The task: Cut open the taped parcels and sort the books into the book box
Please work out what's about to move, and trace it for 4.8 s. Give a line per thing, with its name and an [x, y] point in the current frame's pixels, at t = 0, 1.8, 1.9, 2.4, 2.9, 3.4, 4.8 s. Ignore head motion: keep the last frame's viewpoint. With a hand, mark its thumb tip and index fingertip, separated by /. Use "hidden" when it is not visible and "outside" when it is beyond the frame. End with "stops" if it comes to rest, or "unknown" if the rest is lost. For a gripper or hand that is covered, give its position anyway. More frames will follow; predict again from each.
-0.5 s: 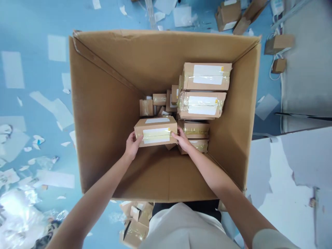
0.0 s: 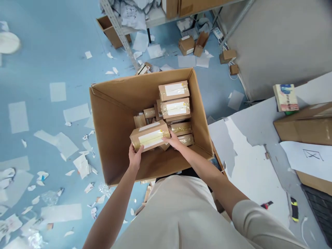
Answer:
taped cardboard parcel with white labels: [150, 136] [238, 129] [239, 129] [241, 131] stops
left hand: [142, 145]/[135, 140] [240, 143]/[225, 134] [240, 144]/[225, 134] [233, 151]/[223, 141] [170, 154]/[166, 152] [163, 152]/[160, 149] [169, 108]/[161, 109]
right hand: [162, 140]/[166, 128] [262, 133]/[263, 125] [263, 133]/[266, 127] [266, 139]/[271, 134] [220, 144]/[225, 132] [188, 145]/[187, 140] [184, 113]/[190, 106]

